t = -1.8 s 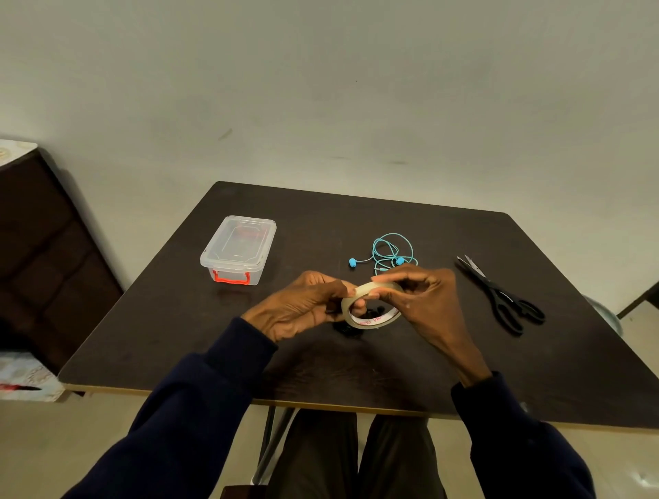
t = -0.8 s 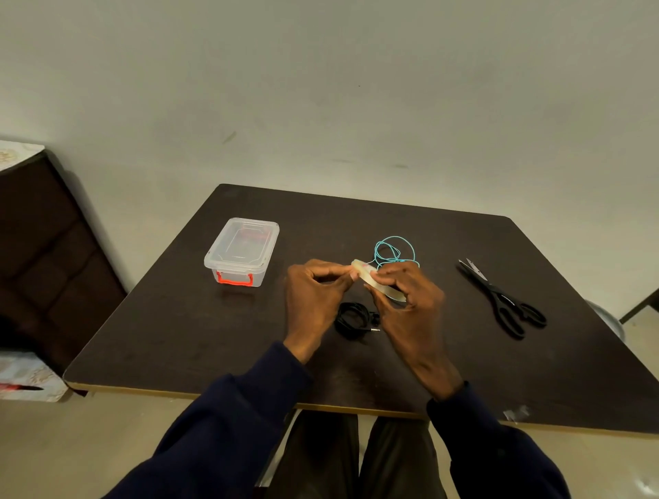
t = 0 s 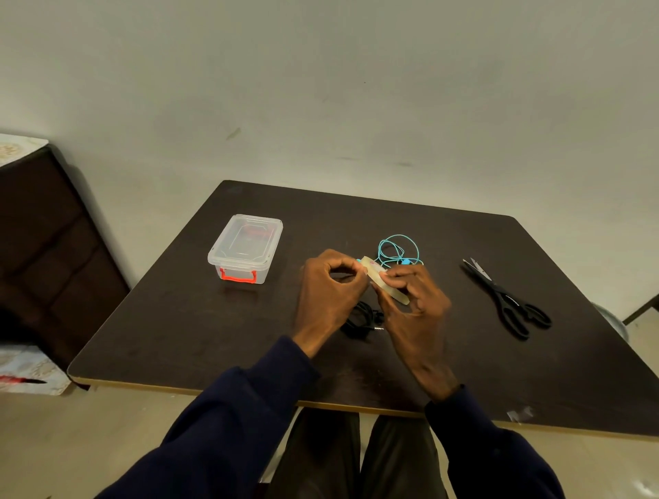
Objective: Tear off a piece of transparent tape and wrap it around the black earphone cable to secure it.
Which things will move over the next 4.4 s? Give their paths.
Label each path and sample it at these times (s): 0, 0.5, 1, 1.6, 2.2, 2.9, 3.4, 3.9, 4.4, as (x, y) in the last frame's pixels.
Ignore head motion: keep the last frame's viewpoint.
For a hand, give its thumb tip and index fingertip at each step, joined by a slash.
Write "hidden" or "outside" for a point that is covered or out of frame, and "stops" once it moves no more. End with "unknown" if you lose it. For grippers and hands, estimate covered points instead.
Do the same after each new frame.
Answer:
roll of transparent tape: (384, 281) (371, 282) (371, 290) (369, 292) (368, 294) (367, 299) (370, 294) (377, 289) (400, 298)
left hand: (370, 271)/(364, 264) (358, 266)/(346, 262) (362, 277)/(347, 263) (360, 277)/(350, 267) (356, 277)/(355, 268) (352, 279)/(349, 266) (366, 285)/(366, 275) (340, 258)/(346, 260) (356, 261)/(361, 265)
right hand: (380, 289)/(389, 272) (370, 292)/(379, 279) (376, 281)/(363, 290) (382, 292)/(361, 289) (375, 297)/(363, 289) (372, 300)/(364, 286) (366, 306)/(364, 284) (381, 301)/(374, 286) (414, 301)/(402, 290)

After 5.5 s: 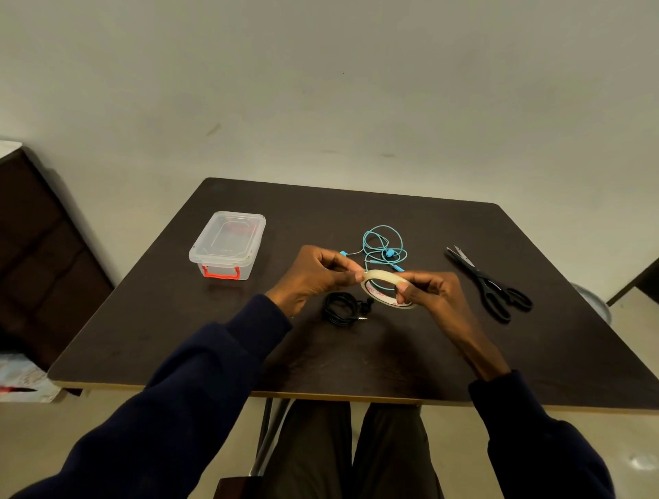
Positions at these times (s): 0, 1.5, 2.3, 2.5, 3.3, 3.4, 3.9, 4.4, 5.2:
roll of transparent tape: (387, 289) (394, 285) (386, 284) (388, 279) (385, 278) (384, 278) (381, 282) (376, 281) (353, 286)
black scissors: (487, 284) (487, 284) (486, 280) (488, 281) (465, 280) (460, 278) (444, 273) (438, 268) (400, 285)
left hand: (357, 278)/(358, 271) (381, 246)/(377, 241) (396, 243)/(390, 244) (390, 238)/(386, 243) (382, 236)/(381, 238) (383, 238)/(382, 237) (391, 239)/(388, 242) (386, 237)/(383, 237) (344, 231)/(342, 232)
right hand: (401, 284)/(390, 285) (406, 304)/(405, 284) (493, 297)/(502, 291) (499, 298)/(507, 291) (479, 308)/(481, 277) (476, 310)/(473, 276) (459, 296)/(453, 266) (455, 285)/(450, 261) (419, 301)/(412, 279)

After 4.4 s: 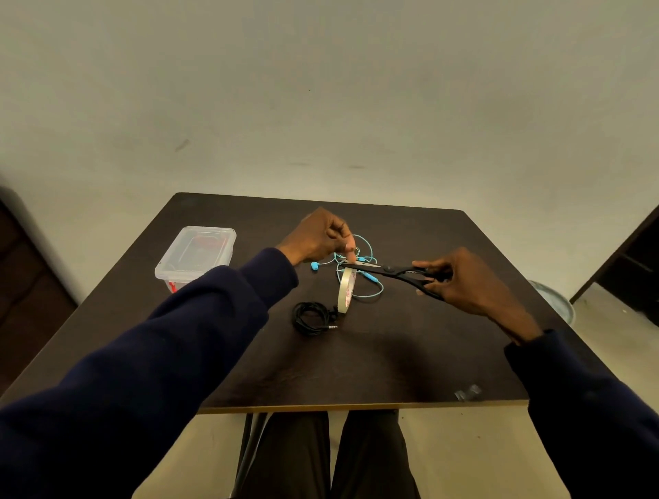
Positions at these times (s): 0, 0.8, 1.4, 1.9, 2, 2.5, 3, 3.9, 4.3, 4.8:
roll of transparent tape: (346, 289) (323, 295) (323, 295) (323, 295) (323, 295) (337, 295) (449, 276) stops
black scissors: (401, 274) (367, 292) (447, 288) (441, 286) (451, 295) stops
piece of transparent tape: hidden (317, 251) (304, 264) (299, 271) (299, 270) (296, 277) (310, 280) (333, 286) (329, 288) (320, 291)
left hand: (352, 246)/(349, 246) (311, 241)/(310, 243) (301, 255)/(298, 259) (293, 262)/(292, 263) (291, 263)/(291, 264) (289, 269)/(288, 269) (303, 273)/(304, 274) (326, 282)/(328, 282) (325, 290)/(324, 287) (305, 289)/(307, 284)
right hand: (419, 290)/(414, 267) (387, 307)/(380, 285) (462, 306)/(466, 293) (454, 298)/(457, 285) (400, 298)/(399, 283) (361, 303)/(351, 293) (466, 294)/(460, 284) (349, 290)/(348, 277) (334, 289)/(331, 285) (334, 290)/(331, 286)

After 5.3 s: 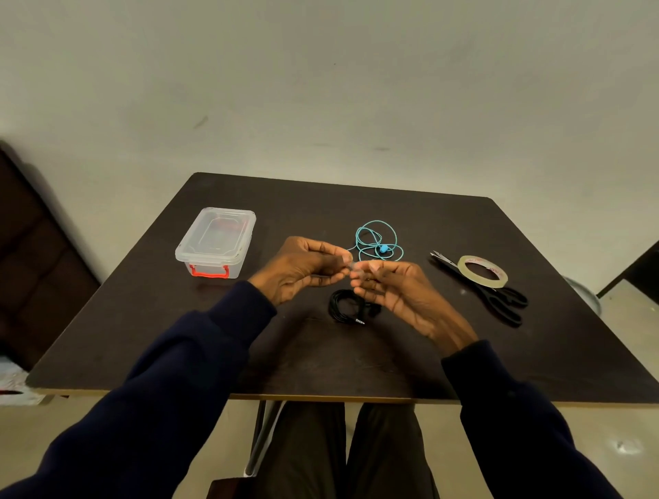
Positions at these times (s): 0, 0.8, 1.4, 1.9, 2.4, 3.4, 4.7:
coiled black earphones: (350, 307) (353, 308) (358, 305) (361, 294) (360, 290) (354, 289) (344, 289)
piece of transparent tape: (351, 265) (364, 270) (369, 281) (361, 281) hidden hidden hidden
left hand: (347, 260)/(349, 258) (346, 296)/(334, 286) (345, 290)/(340, 289) (356, 279)/(355, 272) (360, 274)/(359, 262) (354, 276)/(351, 269) (350, 271)/(353, 260)
right hand: (370, 268)/(354, 269) (367, 273)/(362, 273) (373, 287)/(369, 285) (363, 283)/(363, 286) (355, 280)/(354, 279) (358, 279)/(353, 273) (357, 257)/(358, 255)

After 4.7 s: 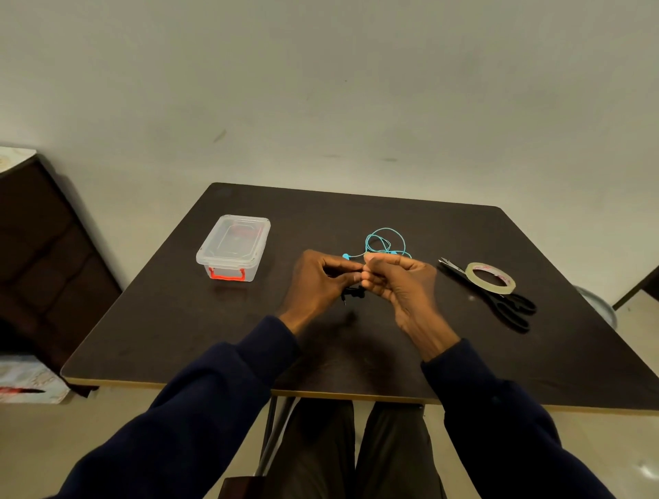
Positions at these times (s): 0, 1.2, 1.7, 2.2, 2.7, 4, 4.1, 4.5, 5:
coiled black earphones: (354, 287) (352, 304) (353, 300) (354, 295) (346, 297) (336, 293) stops
piece of transparent tape: hidden (352, 279) (358, 276) (356, 275) (345, 274) (333, 278) stops
left hand: (360, 274)/(363, 264) (351, 286)/(356, 279) (355, 286)/(357, 278) (357, 281)/(356, 271) (339, 281)/(341, 280) (331, 272)/(334, 273) (331, 274)/(338, 274) (333, 282)/(330, 267) (330, 275)/(319, 254)
right hand: (366, 260)/(367, 258) (355, 273)/(348, 270) (361, 267)/(358, 261) (352, 265)/(355, 253) (341, 274)/(339, 272) (341, 276)/(340, 270) (341, 272)/(343, 270) (338, 270)/(344, 262) (336, 282)/(335, 274)

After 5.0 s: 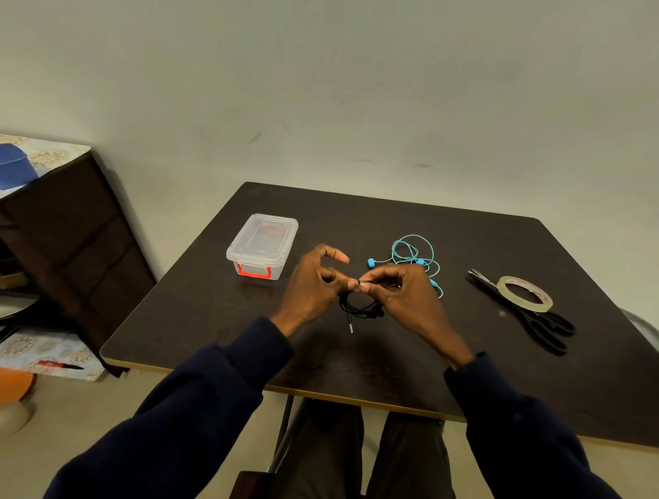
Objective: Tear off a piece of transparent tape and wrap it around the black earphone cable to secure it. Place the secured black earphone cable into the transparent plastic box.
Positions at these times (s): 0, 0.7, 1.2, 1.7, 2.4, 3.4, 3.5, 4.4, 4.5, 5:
coiled black earphones: (361, 300) (380, 296) (380, 289) (389, 288) (425, 291) (406, 274) (400, 278) (383, 301) (382, 304) (376, 303)
clear plastic box with red latches: (263, 254) (263, 254) (277, 259) (330, 282) (379, 316) (373, 309) stops
clear plastic lid: (263, 240) (263, 240) (277, 243) (330, 270) (380, 303) (338, 249) (331, 252) (305, 258) stops
left hand: (355, 280)/(345, 258) (256, 243)/(223, 238) (270, 248)/(255, 243) (307, 272)/(307, 258) (360, 321)/(357, 271) (312, 214)/(315, 239) (307, 218)/(311, 241) (282, 241)/(271, 254) (304, 245)/(296, 241) (359, 322)/(347, 270)
right hand: (361, 288)/(360, 280) (384, 279)/(384, 283) (385, 272)/(385, 274) (394, 267)/(395, 272) (432, 269)/(431, 276) (415, 253)/(412, 263) (408, 259)/(406, 268) (392, 283)/(391, 291) (389, 287)/(391, 293) (385, 286)/(387, 291)

